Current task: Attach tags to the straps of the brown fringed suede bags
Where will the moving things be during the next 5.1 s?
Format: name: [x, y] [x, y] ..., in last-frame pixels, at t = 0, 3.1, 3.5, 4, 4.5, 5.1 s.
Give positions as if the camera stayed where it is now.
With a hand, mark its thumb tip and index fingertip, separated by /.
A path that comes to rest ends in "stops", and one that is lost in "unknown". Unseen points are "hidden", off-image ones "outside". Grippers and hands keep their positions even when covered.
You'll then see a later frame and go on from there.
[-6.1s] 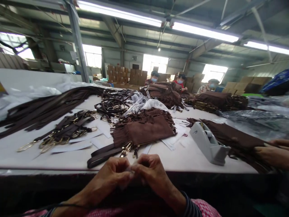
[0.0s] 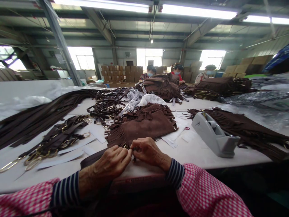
brown wrist strap with gold clasp: [122, 154] hidden [109, 184] [108, 182] [110, 182] [88, 169]
left hand: [124, 157]/[132, 155] [135, 151]/[131, 160] [134, 150]/[132, 159] stops
right hand: [134, 152]/[132, 150] [237, 153]/[249, 161] [143, 152]/[150, 158] [131, 148]/[136, 154] [131, 153]/[134, 156] [128, 147]/[133, 150]

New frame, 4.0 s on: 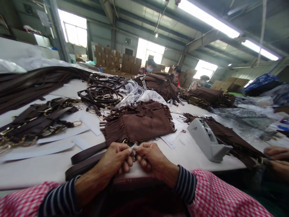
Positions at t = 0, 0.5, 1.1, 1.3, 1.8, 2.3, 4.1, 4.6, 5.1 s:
white paper wrapping strip: [133, 151] [133, 151] [132, 149] [132, 148] [134, 148] [135, 149] [138, 162] stops
white paper wrapping strip: hidden hidden hidden hidden hidden hidden hidden [169, 140] [179, 130]
brown wrist strap with gold clasp: [108, 184] [110, 184] [85, 167] [86, 168] [86, 168] [86, 168] hidden hidden [77, 169]
left hand: [138, 149]/[135, 157] [137, 149]/[134, 156] [138, 148]/[137, 155] [138, 143]/[136, 154] [124, 152]/[129, 156] [138, 143]/[134, 156] unknown
right hand: [134, 146]/[139, 153] [134, 151]/[137, 154] [132, 145]/[136, 148] [131, 144]/[135, 151] [135, 135]/[137, 148] [135, 143]/[138, 150] [189, 144]/[185, 143] [172, 137]/[172, 137] [180, 127]/[180, 129]

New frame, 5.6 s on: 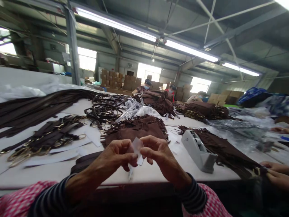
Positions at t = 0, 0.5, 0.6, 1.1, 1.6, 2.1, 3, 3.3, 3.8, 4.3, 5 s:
white paper wrapping strip: [137, 149] [81, 214] [58, 212] [39, 213] outside outside [60, 209] [68, 200] [80, 187] [67, 186] [109, 158]
brown wrist strap with gold clasp: [84, 166] [84, 166] [84, 166] [74, 177] [76, 184] [77, 186] [101, 172] [105, 167] [109, 163] [98, 167] [87, 171]
left hand: [140, 157]/[134, 159] outside [60, 207]/outside [42, 207]/outside [49, 214]/outside [55, 201]/[55, 205] [96, 174]/[88, 185] [106, 167]/[96, 180] [114, 160]/[103, 173] [121, 152]/[112, 160] [111, 166]/[102, 169]
right hand: [140, 149]/[140, 147] [89, 199]/[92, 207] [91, 180]/[91, 177] [82, 176]/[83, 181] [85, 183]/[83, 184] [88, 183]/[84, 186] [112, 169]/[107, 159] [121, 161]/[119, 157] [120, 162]/[120, 156] [120, 161]/[120, 155] [121, 159]/[119, 152]

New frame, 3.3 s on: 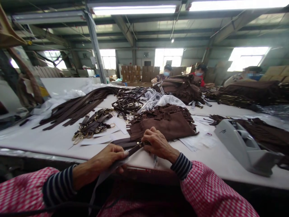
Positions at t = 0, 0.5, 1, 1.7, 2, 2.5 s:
white paper wrapping strip: [107, 172] [115, 164] [106, 162] [135, 144] [137, 144] [135, 146]
brown wrist strap with gold clasp: [132, 151] [135, 149] [126, 151] [118, 153] [119, 155] [128, 151]
left hand: [132, 152]/[126, 161] [139, 147]/[130, 157] [144, 140]/[137, 146] [136, 151]/[130, 153] [139, 151]/[134, 151] [138, 144]/[133, 149]
right hand: [145, 148]/[143, 144] [145, 148]/[144, 143] [144, 148]/[144, 143] [145, 146]/[143, 140] [147, 148]/[142, 134] [142, 144]/[140, 142]

